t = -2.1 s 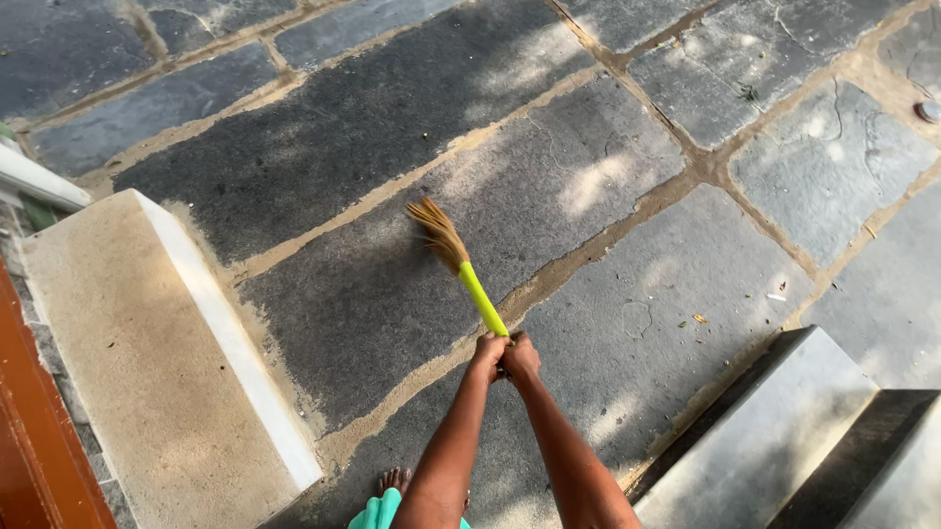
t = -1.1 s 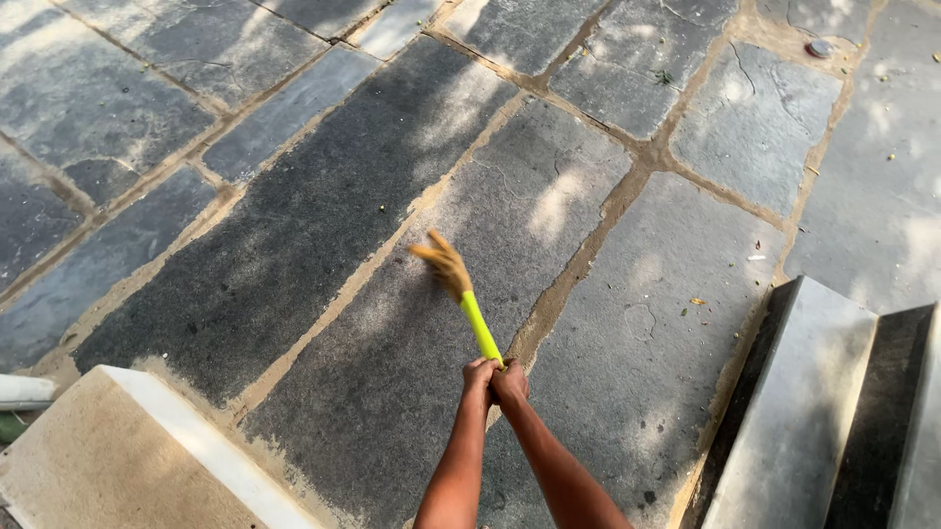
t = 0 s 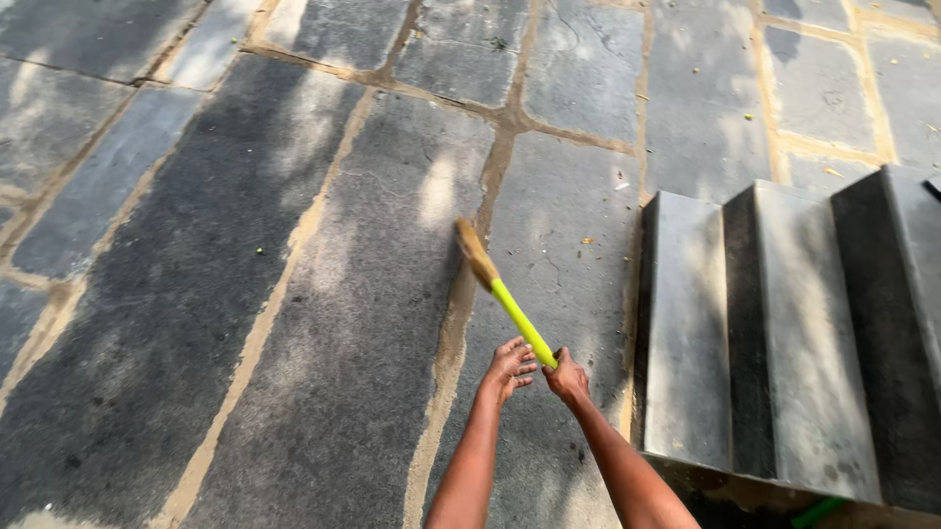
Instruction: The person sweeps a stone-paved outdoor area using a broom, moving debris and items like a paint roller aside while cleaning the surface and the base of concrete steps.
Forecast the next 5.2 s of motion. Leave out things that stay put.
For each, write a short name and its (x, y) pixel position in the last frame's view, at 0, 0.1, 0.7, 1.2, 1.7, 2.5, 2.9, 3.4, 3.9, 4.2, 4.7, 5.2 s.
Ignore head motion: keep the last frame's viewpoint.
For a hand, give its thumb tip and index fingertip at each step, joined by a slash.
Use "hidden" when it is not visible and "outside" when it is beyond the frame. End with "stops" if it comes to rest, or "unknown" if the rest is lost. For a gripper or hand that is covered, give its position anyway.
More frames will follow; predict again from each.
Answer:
grass broom with yellow-green handle: (500, 289) (510, 312) (560, 327) (603, 323) (586, 298) (546, 277) (562, 356) (585, 275) (600, 246) (623, 227) (598, 202) (555, 198)
left hand: (532, 346)/(522, 338) (533, 347)/(524, 338) (547, 368)/(542, 360) (573, 386)/(568, 378) (534, 363)/(529, 364) (513, 339)/(524, 346) (502, 348)/(504, 359) (546, 308)/(554, 315) (571, 274)/(575, 284) (576, 277)/(578, 287) (571, 257)/(573, 268) (548, 255)/(552, 265)
right hand: (542, 363)/(557, 353) (558, 374)/(572, 363) (608, 389)/(622, 379) (600, 411)/(617, 408) (528, 369)/(547, 384) (516, 331)/(512, 335) (508, 314)/(506, 319) (548, 296)/(545, 300) (567, 261)/(564, 266) (568, 266)/(569, 275) (562, 252)/(564, 259) (537, 253)/(534, 259)

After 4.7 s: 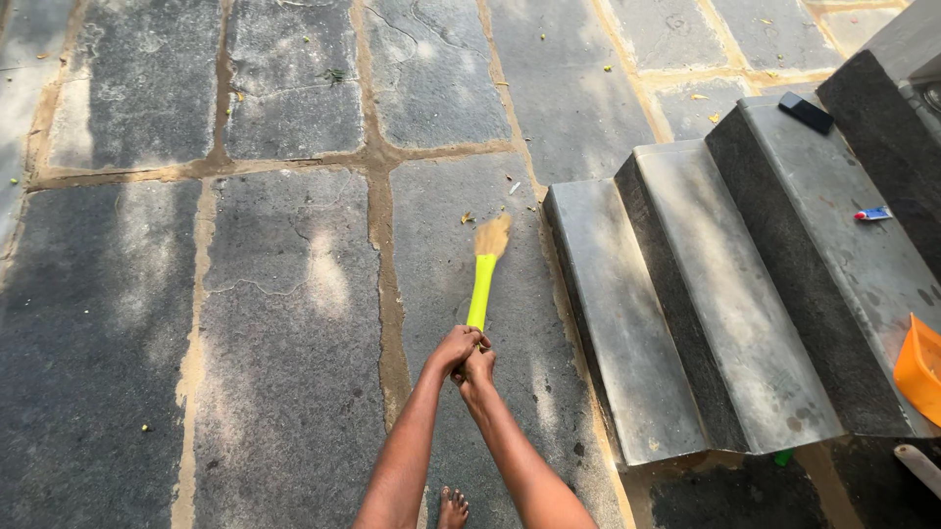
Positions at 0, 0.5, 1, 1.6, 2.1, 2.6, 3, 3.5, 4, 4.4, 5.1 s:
grass broom with yellow-green handle: (485, 264) (438, 279) (395, 327) (518, 205) (513, 217) (552, 235) (550, 161) (538, 177) (401, 189) (232, 369) (189, 434)
left hand: (480, 336)/(486, 346) (454, 346)/(463, 352) (475, 356)/(481, 353) (493, 313)/(495, 313) (534, 281)/(534, 286) (536, 278)/(534, 284) (488, 279)/(488, 284) (548, 221)/(541, 226) (470, 248)/(469, 258) (351, 335)/(349, 342) (274, 433)/(279, 428)
right hand: (468, 335)/(473, 340) (442, 349)/(441, 356) (497, 383)/(497, 364) (550, 295)/(559, 280) (566, 258)/(572, 250) (541, 313)/(543, 315) (538, 250)/(542, 256) (539, 212)/(535, 222) (456, 265)/(457, 273) (350, 363)/(356, 355) (270, 449)/(284, 424)

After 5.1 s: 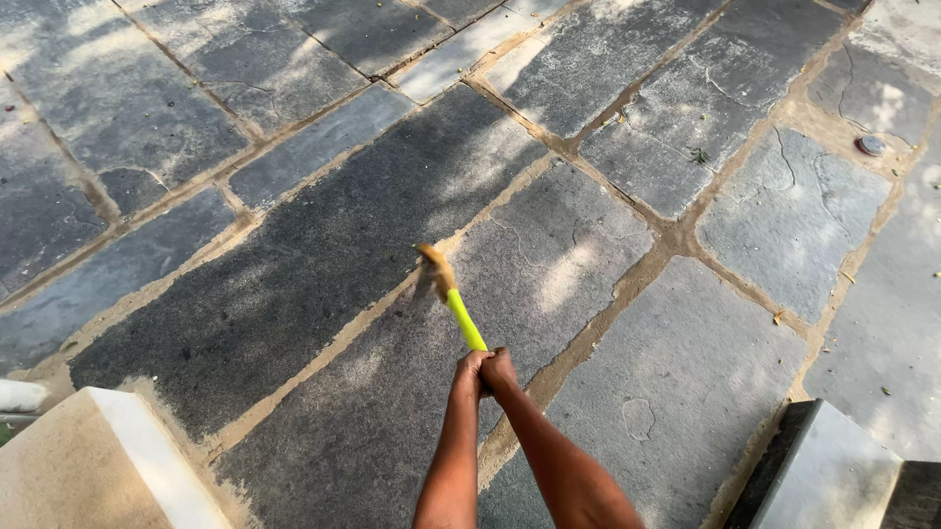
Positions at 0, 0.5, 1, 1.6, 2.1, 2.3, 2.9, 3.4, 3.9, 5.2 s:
grass broom with yellow-green handle: (453, 297) (373, 262) (447, 285) (295, 355) (429, 256) (341, 269) (274, 351) (283, 256) (187, 404) (3, 376)
left hand: (492, 349)/(492, 348) (444, 318)/(442, 318) (465, 328)/(474, 332) (380, 352)/(383, 358) (445, 312)/(443, 307) (411, 315)/(395, 310) (346, 364)/(357, 360) (358, 316)/(343, 314) (254, 367)/(260, 362) (92, 343)/(102, 337)
right hand: (477, 354)/(491, 348) (428, 330)/(436, 324) (449, 340)/(461, 339) (377, 366)/(383, 361) (443, 322)/(455, 318) (407, 330)/(414, 322) (346, 372)/(355, 366) (360, 317)/(367, 310) (253, 380)/(263, 369) (97, 349)/(105, 340)

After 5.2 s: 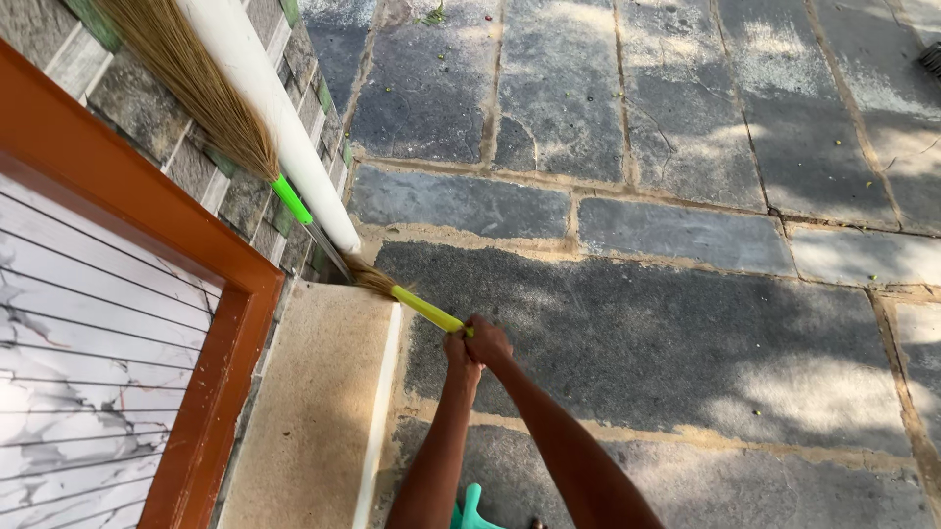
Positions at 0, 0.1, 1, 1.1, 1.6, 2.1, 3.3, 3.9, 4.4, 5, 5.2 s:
grass broom with yellow-green handle: (400, 294) (418, 279) (381, 197) (363, 206) (508, 235) (435, 264) (463, 440) (547, 463) outside outside outside
left hand: (462, 323)/(467, 318) (459, 316)/(468, 310) (413, 278)/(408, 267) (408, 274)/(401, 266) (483, 288)/(492, 283) (484, 328)/(475, 317) (532, 500)/(517, 482) outside outside outside outside
right hand: (462, 333)/(468, 324) (457, 328)/(465, 322) (415, 285)/(425, 281) (408, 275)/(419, 273) (479, 297)/(495, 300) (484, 331)/(493, 330) (527, 509)/(533, 495) outside outside outside outside

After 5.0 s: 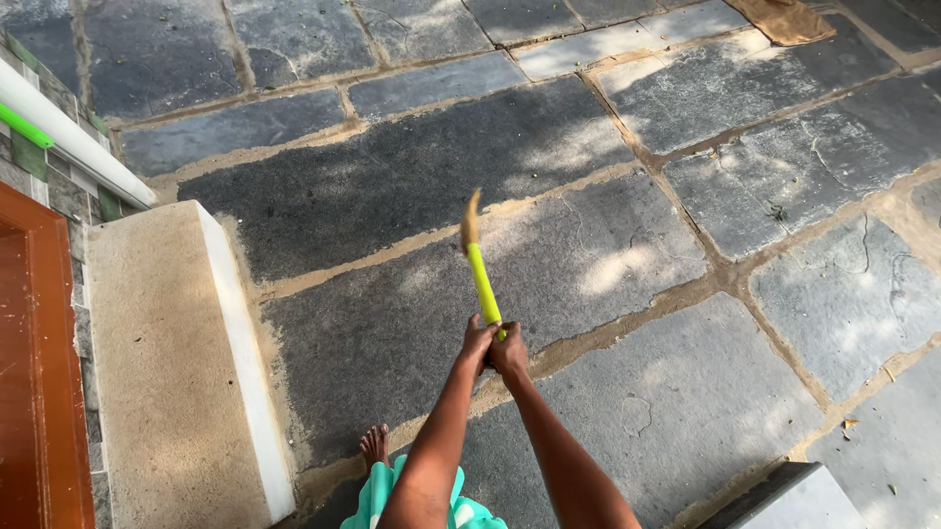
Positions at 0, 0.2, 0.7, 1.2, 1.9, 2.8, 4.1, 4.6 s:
grass broom with yellow-green handle: (475, 253) (405, 246) (389, 210) (361, 147) (429, 118) (237, 60) (397, 43) (386, 86)
left hand: (501, 318)/(478, 308) (467, 290)/(456, 290) (429, 244)/(426, 247) (399, 200)/(391, 194) (438, 161)/(427, 157) (287, 87)/(293, 92) (379, 92)/(372, 102) (401, 131)/(403, 139)
right hand: (491, 330)/(505, 327) (455, 306)/(468, 299) (422, 255)/(435, 255) (391, 206)/(404, 207) (434, 161)/(442, 169) (291, 98)/(298, 100) (374, 95)/(385, 102) (392, 126)/(400, 135)

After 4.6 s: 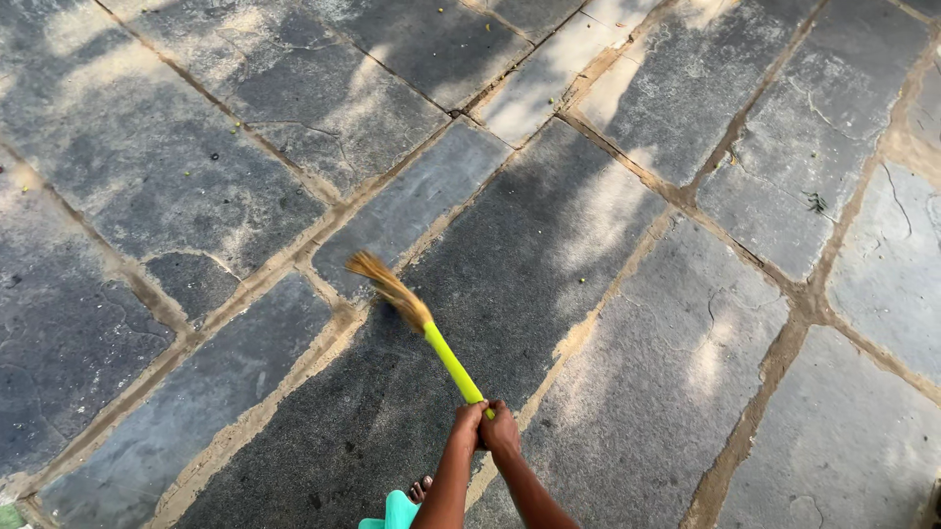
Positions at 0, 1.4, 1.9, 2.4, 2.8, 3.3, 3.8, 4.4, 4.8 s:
grass broom with yellow-green handle: (431, 331) (587, 341) (611, 354) (521, 283) (601, 270) (461, 230) (462, 213) (458, 176) (512, 154)
left hand: (488, 395)/(493, 400) (645, 453)/(630, 437) (641, 418)/(633, 411) (591, 361)/(569, 351) (616, 333)/(599, 320) (521, 284)/(513, 277) (513, 243)/(515, 241) (518, 202)/(523, 202) (553, 187)/(561, 194)
right hand: (481, 405)/(490, 400) (652, 470)/(651, 455) (634, 430)/(638, 426) (589, 380)/(594, 368) (604, 346)/(616, 344) (523, 299)/(527, 294) (514, 254)/(517, 253) (521, 219)/(523, 217) (547, 198)/(552, 203)

